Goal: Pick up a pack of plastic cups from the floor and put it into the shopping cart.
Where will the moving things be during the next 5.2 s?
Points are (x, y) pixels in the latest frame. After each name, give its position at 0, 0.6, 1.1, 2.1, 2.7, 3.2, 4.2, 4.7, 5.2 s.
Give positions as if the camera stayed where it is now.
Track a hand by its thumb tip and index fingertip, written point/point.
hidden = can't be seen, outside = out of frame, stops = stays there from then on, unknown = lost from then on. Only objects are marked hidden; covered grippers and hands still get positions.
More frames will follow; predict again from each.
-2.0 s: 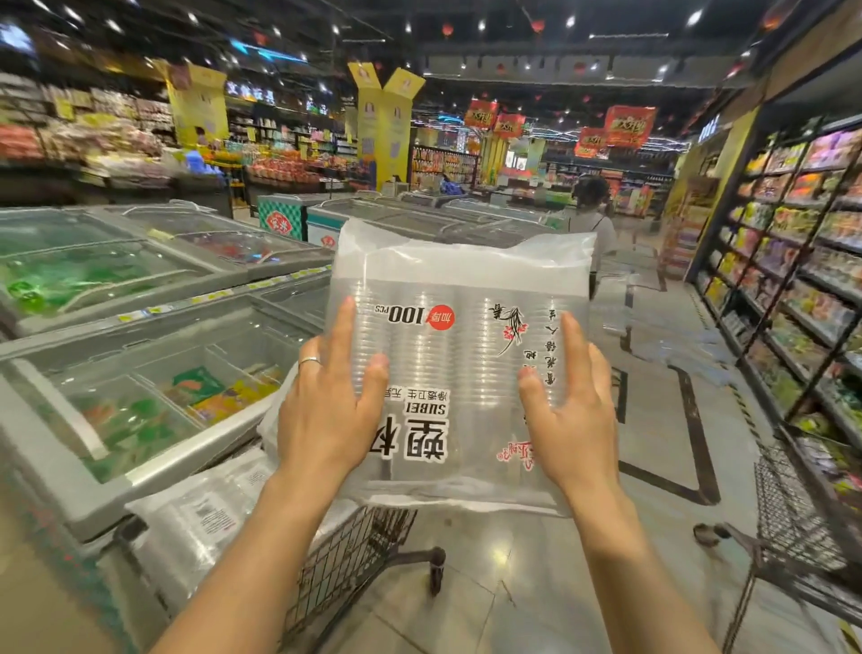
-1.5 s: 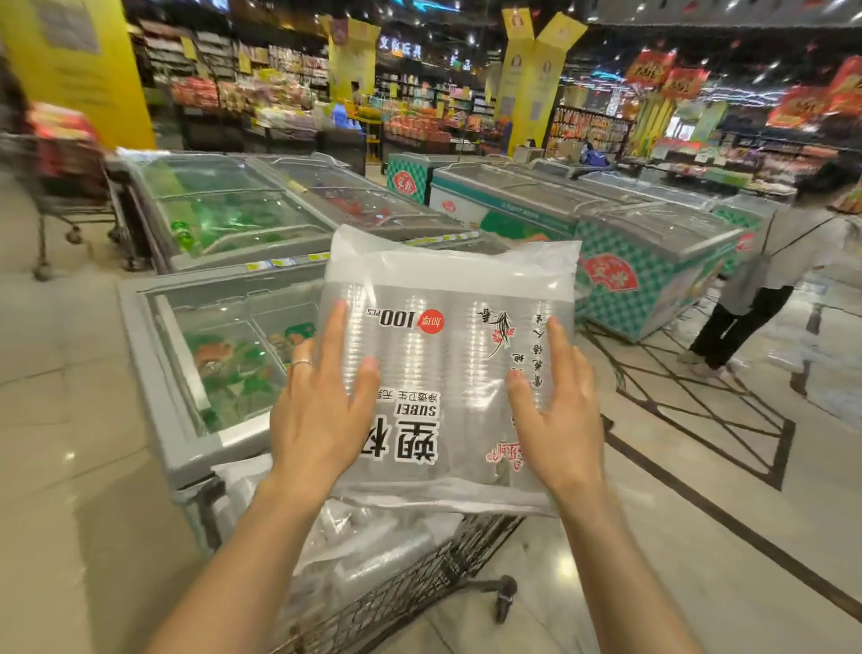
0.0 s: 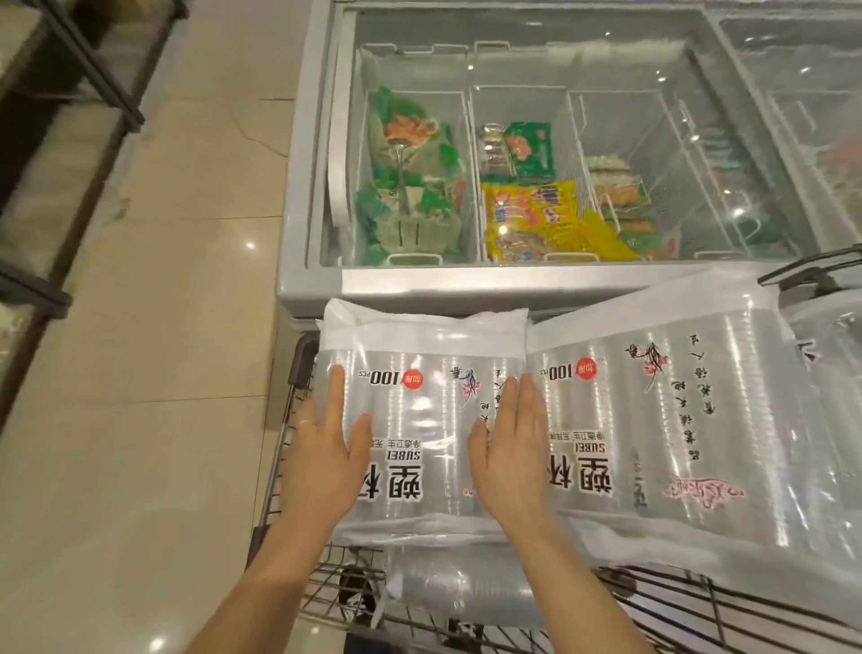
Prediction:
clear pack of plastic cups: (423, 421) (420, 440) (420, 440) hidden hidden hidden hidden hidden hidden
left hand: (368, 410)/(337, 362) (354, 402)/(321, 346) outside unknown
right hand: (484, 420)/(511, 387) (479, 404)/(504, 348) (134, 297)/(197, 69) unknown

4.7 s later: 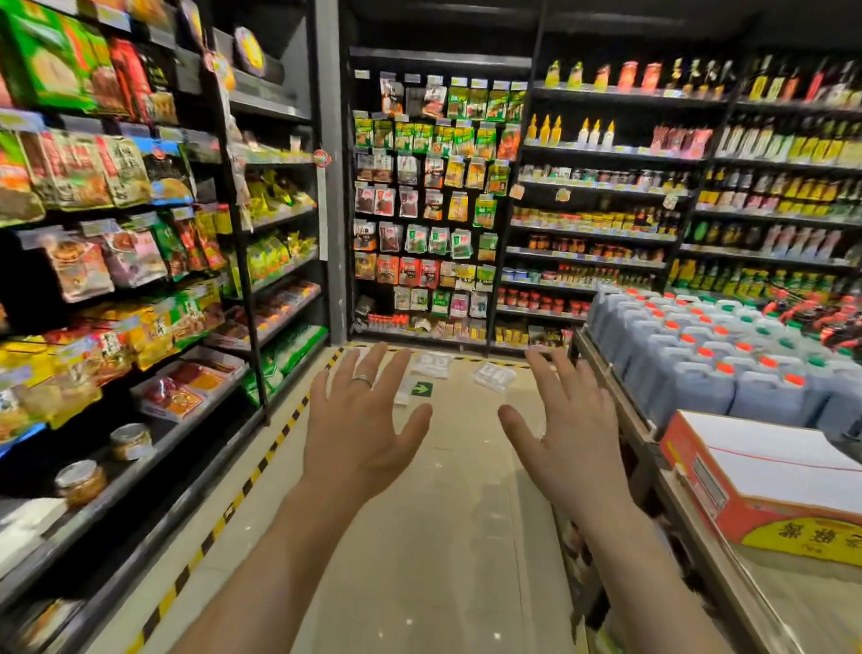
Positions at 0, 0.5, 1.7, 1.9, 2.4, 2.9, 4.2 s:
left hand: (428, 398)/(405, 344) (437, 303)/(420, 281) (409, 242)/(399, 236) (403, 236)/(395, 229) (403, 241)/(396, 237) (411, 249)/(405, 248) (388, 334)/(384, 334)
right hand: (504, 400)/(529, 344) (478, 304)/(491, 280) (432, 246)/(439, 235) (424, 243)/(430, 232) (420, 246)/(426, 241) (424, 248)/(428, 246) (405, 337)/(411, 337)

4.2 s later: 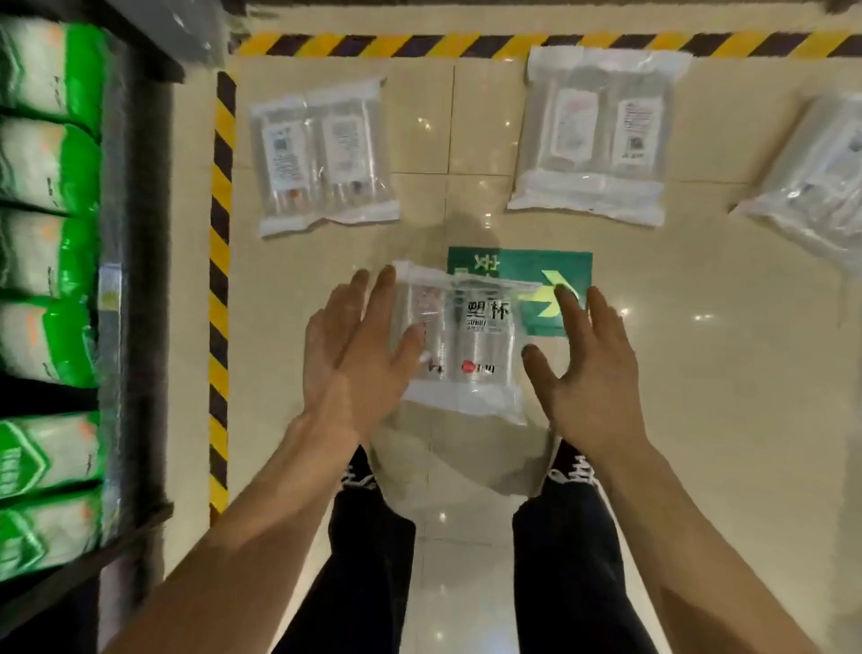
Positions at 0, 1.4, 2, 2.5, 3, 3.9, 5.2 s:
clear pack of plastic cups: (455, 340) (471, 245) hidden hidden hidden hidden hidden
left hand: (412, 321)/(382, 271) (410, 235)/(370, 198) unknown
right hand: (530, 342)/(563, 287) (524, 246)/(563, 194) unknown

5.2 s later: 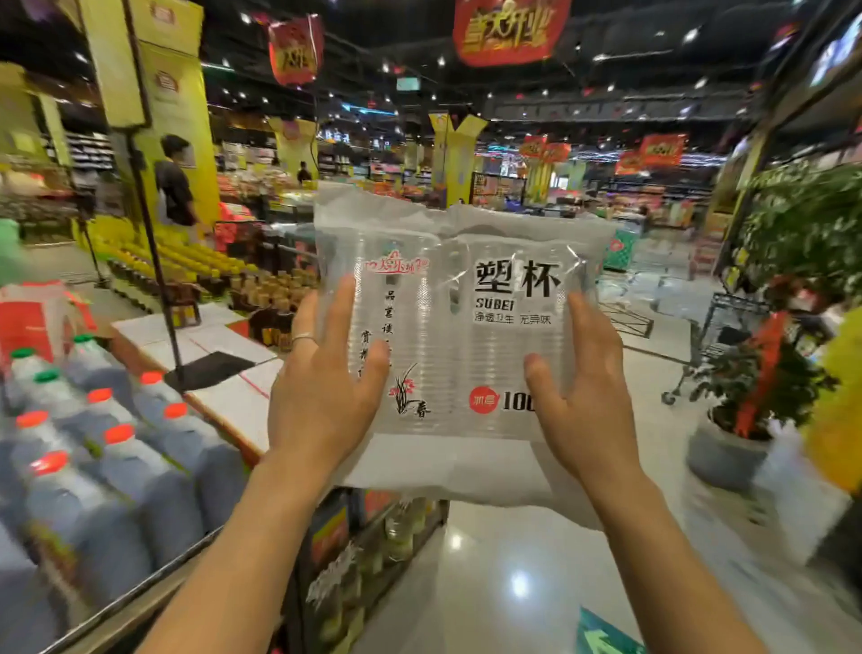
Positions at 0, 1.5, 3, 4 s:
clear pack of plastic cups: (454, 351) (657, 269) (628, 236) (613, 227)
left hand: (382, 343)/(351, 273) (628, 259)/(616, 234) (612, 231)/(607, 217) (600, 225)/(595, 215)
right hand: (533, 350)/(576, 285) (692, 275)/(720, 251) (647, 237)/(660, 224) (627, 228)/(635, 217)

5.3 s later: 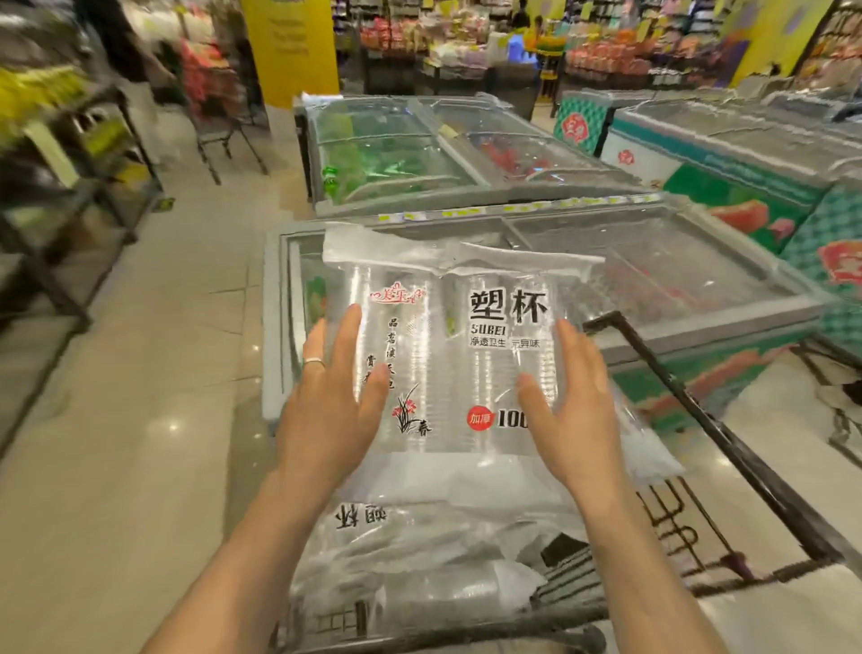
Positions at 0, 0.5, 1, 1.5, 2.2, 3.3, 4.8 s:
clear pack of plastic cups: (454, 375) (404, 425) (388, 450) (393, 448) (400, 450) hidden hidden
left hand: (384, 365)/(356, 304) (354, 424)/(325, 386) (350, 449)/(324, 421) (357, 445)/(333, 416) (351, 393)/(316, 360) unknown
right hand: (525, 372)/(562, 313) (446, 411)/(458, 372) (426, 442)/(439, 412) (434, 433)/(444, 412) (415, 378)/(420, 344) unknown

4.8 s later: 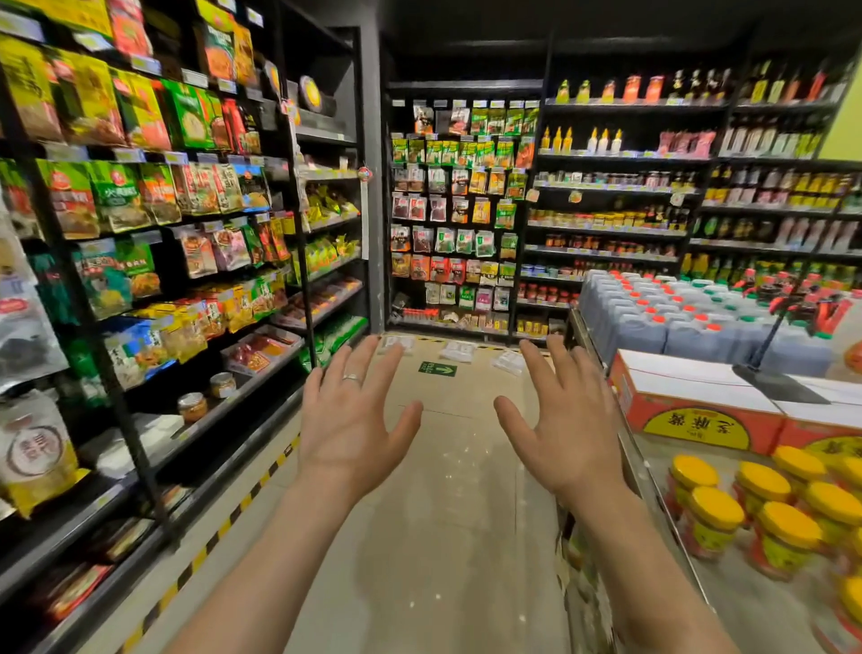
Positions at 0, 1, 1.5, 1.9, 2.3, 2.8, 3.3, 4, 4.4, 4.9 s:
left hand: (417, 400)/(395, 345) (395, 257)/(391, 243) (411, 255)/(405, 245) (442, 235)/(437, 226) (457, 231)/(450, 223) (462, 223)/(457, 217) (455, 219)/(452, 212) (469, 226)/(465, 222) (473, 230)/(469, 227) (462, 250)/(460, 249)
right hand: (503, 395)/(525, 341) (441, 258)/(462, 240) (444, 256)/(458, 241) (466, 235)/(476, 225) (478, 231)/(487, 222) (480, 224)/(488, 217) (472, 219)/(480, 212) (481, 225)/(486, 223) (484, 230)/(489, 229) (474, 250)/(480, 248)

